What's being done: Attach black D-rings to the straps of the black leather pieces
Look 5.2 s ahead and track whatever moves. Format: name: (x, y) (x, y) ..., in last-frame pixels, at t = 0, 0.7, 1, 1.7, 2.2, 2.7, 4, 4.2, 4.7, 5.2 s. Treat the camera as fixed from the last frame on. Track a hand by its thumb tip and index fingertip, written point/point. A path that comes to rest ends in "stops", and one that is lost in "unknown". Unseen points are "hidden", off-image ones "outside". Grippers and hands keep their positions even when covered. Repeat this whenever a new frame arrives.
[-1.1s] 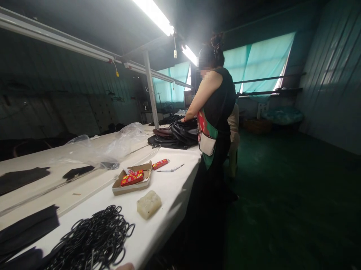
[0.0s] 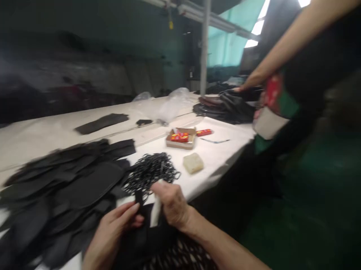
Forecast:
white-handled awl: (156, 206) (151, 212) (151, 216) (152, 210) (150, 205) (152, 205) (140, 219) (141, 223) (139, 227) (145, 223)
black leather piece with strap: (144, 236) (136, 243) (136, 251) (132, 253) (137, 248) (138, 247) (137, 249) (136, 250) (133, 252) (133, 250)
black D-ring: hidden (139, 196) (137, 199) (133, 202) (134, 201) (136, 200) (133, 208) (130, 209) (129, 212) (131, 214)
left hand: (143, 205)/(141, 206) (139, 210)/(139, 216) (135, 211)/(136, 216) (130, 215)/(133, 215) (135, 213)/(137, 217) (135, 213)/(137, 217) (135, 211)/(140, 210) (132, 213)/(134, 207) (134, 215)/(135, 203) (133, 221)/(135, 209)
right hand: (154, 199)/(154, 202) (148, 201)/(140, 200) (149, 202)/(139, 206) (140, 203)/(142, 204) (137, 201)/(141, 199) (141, 198)/(144, 196) (144, 202)/(134, 212) (144, 206)/(136, 217) (142, 211)/(135, 222) (143, 210)/(140, 219)

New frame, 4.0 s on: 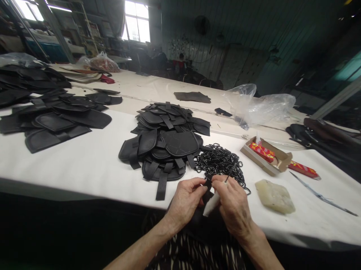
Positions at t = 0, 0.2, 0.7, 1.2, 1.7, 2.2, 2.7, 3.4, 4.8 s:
white-handled awl: (214, 201) (212, 205) (208, 206) (213, 207) (211, 210) (213, 204) (215, 206) (209, 243) (199, 215)
black leather piece with strap: (200, 221) (199, 222) (196, 220) (196, 218) (195, 218) (196, 218) (187, 195) (191, 195) (189, 191)
black D-ring: (208, 184) (205, 181) (202, 183) (203, 186) (203, 190) hidden hidden hidden hidden
left hand: (207, 187)/(210, 190) (204, 186)/(206, 182) (206, 190)/(207, 180) (203, 194)/(207, 186) (203, 194)/(204, 191) (203, 192)/(208, 189) (190, 187)/(202, 208) (197, 192)/(203, 200) (195, 193)/(195, 211)
right hand: (222, 189)/(211, 189) (219, 192)/(210, 195) (214, 194)/(206, 197) (215, 194)/(210, 199) (212, 195)/(207, 199) (206, 190)/(211, 193) (205, 191)/(212, 195) (204, 216)/(204, 224) (198, 199)/(201, 209)

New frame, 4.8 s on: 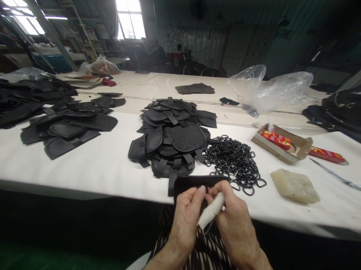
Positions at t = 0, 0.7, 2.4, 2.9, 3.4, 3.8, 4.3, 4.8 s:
white-handled awl: (213, 209) (216, 231) outside outside outside (307, 227) (271, 213) (259, 222)
black leather piece with strap: (200, 186) (204, 183) (211, 179) (211, 179) (211, 178) (218, 184) stops
black D-ring: hidden (199, 204) (206, 193) (207, 193) (208, 194) (214, 199) stops
left hand: (206, 187)/(208, 205) (202, 185)/(204, 192) (209, 183)/(215, 181) unknown
right hand: (210, 193)/(213, 203) (217, 208)/(210, 215) (340, 214)/(336, 223) (332, 198)/(331, 208) (330, 195)/(327, 204) (279, 212)/(280, 215) (247, 194)/(245, 201) (231, 207)/(233, 208)

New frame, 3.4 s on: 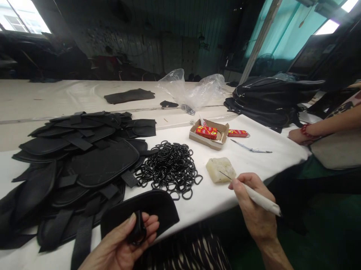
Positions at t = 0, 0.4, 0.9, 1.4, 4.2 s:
white-handled awl: (255, 197) (218, 231) (188, 236) (179, 255) outside
black leather piece with strap: (140, 212) (154, 214) (154, 213) (155, 211) (13, 134)
black leather piece with strap: (79, 225) (79, 225) (79, 225) (79, 225) (74, 231)
black D-ring: (138, 237) (137, 247) (134, 251) (133, 250) hidden
left hand: (141, 225)/(146, 217) (137, 223)/(147, 223) (135, 226)/(146, 226) (135, 222)/(144, 227) (52, 269)/(95, 249)
right hand: (234, 179)/(236, 187) (196, 228)/(201, 226) (164, 224)/(168, 230) (151, 253)/(153, 252) outside/(158, 266)

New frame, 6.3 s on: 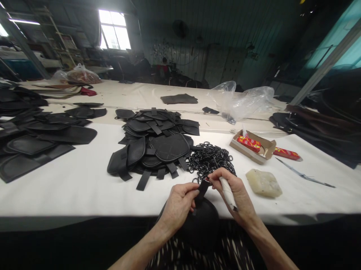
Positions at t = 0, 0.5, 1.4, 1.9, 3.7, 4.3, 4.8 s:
white-handled awl: (227, 192) (232, 193) (215, 206) (210, 203) (201, 241) (202, 237) (201, 235)
black leather piece with strap: (195, 221) (190, 211) (187, 215) (189, 215) (182, 210) stops
black D-ring: (208, 180) (207, 193) (197, 185) (197, 184) hidden hidden hidden
left hand: (197, 190)/(202, 188) (196, 192)/(207, 195) (195, 186)/(199, 187) (196, 190)/(197, 188) unknown
right hand: (213, 180)/(212, 183) (212, 188)/(212, 190) (202, 193)/(204, 191) (202, 192)/(203, 191) (196, 219)/(192, 219) (194, 218)/(194, 221) (194, 217)/(195, 223)

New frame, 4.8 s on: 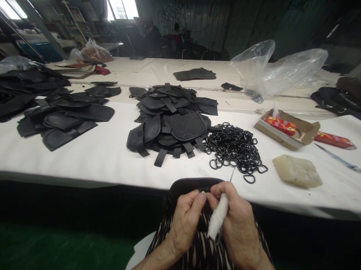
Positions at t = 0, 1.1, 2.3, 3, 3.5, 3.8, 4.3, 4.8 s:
white-handled awl: (219, 213) (214, 208) (220, 230) (222, 232) (238, 224) (236, 206) (236, 213) (238, 214)
black leather piece with strap: (198, 190) (197, 185) (203, 183) (206, 183) (204, 186) (204, 189) (207, 192) (206, 192)
left hand: (206, 191)/(206, 210) (207, 190)/(208, 206) (202, 185)/(202, 192) (206, 187)/(208, 201) (202, 186)/(208, 194) (200, 187)/(207, 195) (202, 189)/(207, 198) (203, 188)/(208, 198)
right hand: (212, 195)/(212, 201) (215, 193)/(214, 201) (216, 208)/(211, 211) (215, 210)/(214, 217) (229, 201)/(230, 205) (227, 187)/(230, 193) (226, 190)/(231, 198) (226, 191)/(232, 198)

